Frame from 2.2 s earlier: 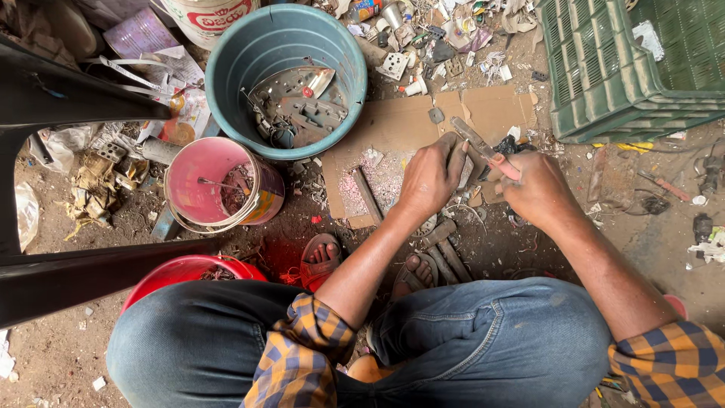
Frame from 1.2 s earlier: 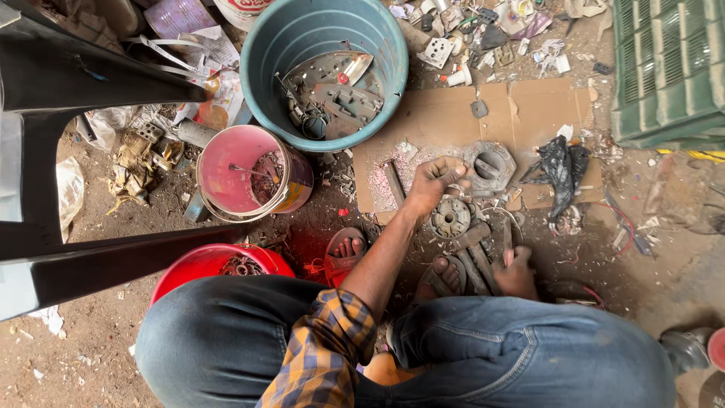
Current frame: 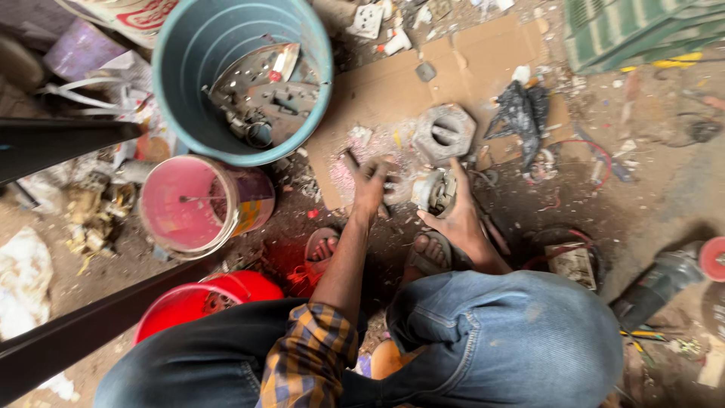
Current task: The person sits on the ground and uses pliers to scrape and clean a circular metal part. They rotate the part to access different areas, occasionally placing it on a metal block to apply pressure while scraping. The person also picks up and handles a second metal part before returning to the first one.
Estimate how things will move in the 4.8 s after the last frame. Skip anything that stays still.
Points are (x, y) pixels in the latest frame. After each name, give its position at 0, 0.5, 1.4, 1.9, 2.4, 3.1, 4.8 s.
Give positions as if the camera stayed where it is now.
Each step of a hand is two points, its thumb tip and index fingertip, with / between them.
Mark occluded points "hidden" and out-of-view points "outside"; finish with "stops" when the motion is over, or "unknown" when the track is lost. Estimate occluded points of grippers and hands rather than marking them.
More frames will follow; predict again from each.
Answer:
round metal motor housing: (434, 190) (503, 182) (542, 193) (547, 199) (466, 204) hidden hidden
left hand: (386, 161)/(391, 163) (494, 193)/(495, 143) (509, 214)/(530, 178) (504, 233)/(534, 190) (465, 201)/(461, 181) (428, 163)/(429, 147) (245, 186)/(243, 166)
right hand: (419, 215)/(455, 160) (479, 214)/(552, 161) (510, 210)/(587, 155) (522, 209)/(594, 152) (484, 208)/(481, 180) (501, 197)/(501, 183) (528, 285)/(578, 269)

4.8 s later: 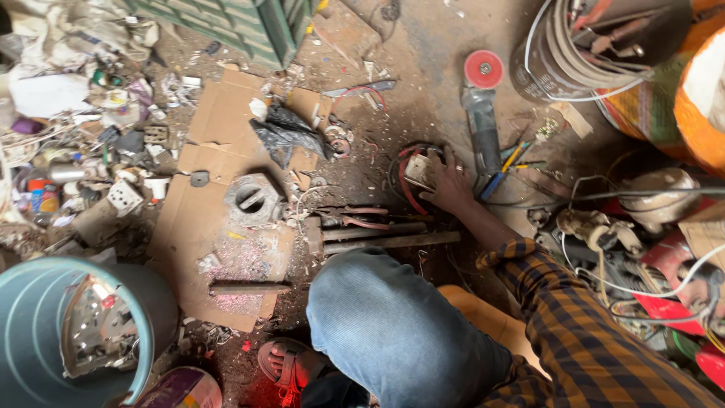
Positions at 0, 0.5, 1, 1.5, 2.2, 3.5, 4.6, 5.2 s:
off-white square plastic box: (423, 171) (412, 172) (408, 178) (411, 201) (377, 97) stops
metal hammer: (343, 233) (343, 233) (343, 233) (343, 233) (343, 233) (343, 233) (343, 233) (329, 219)
small metal piece with red wire: hidden hidden hidden hidden hidden (313, 241) (228, 273) (248, 215)
left hand: (165, 391)/(152, 378) (150, 407)/(137, 392) outside outside outside/(121, 405) (313, 251)/(314, 247) (262, 262)/(263, 259) (250, 205)/(252, 208)
right hand: (423, 197)/(432, 150) (418, 198)/(427, 147) (422, 175)/(422, 155) (422, 204)/(418, 191) (364, 142)/(357, 126) (317, 222)/(318, 227) (350, 231)/(346, 217) (350, 231)/(347, 225)

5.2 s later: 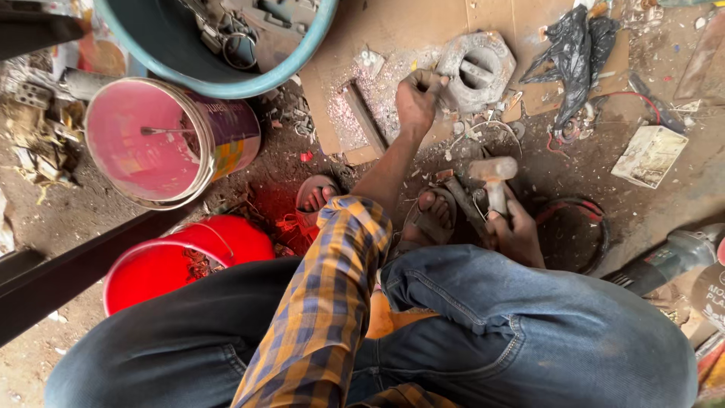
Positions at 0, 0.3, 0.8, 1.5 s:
metal hammer: (495, 185) (495, 168) (498, 178) (486, 94)
left hand: (445, 79)/(441, 81) (445, 77)/(442, 84) (405, 84)/(413, 97) (333, 104)/(340, 106)
right hand: (492, 213)/(491, 204) (493, 200)/(486, 195) (490, 207)/(490, 202) (485, 143)/(490, 148)

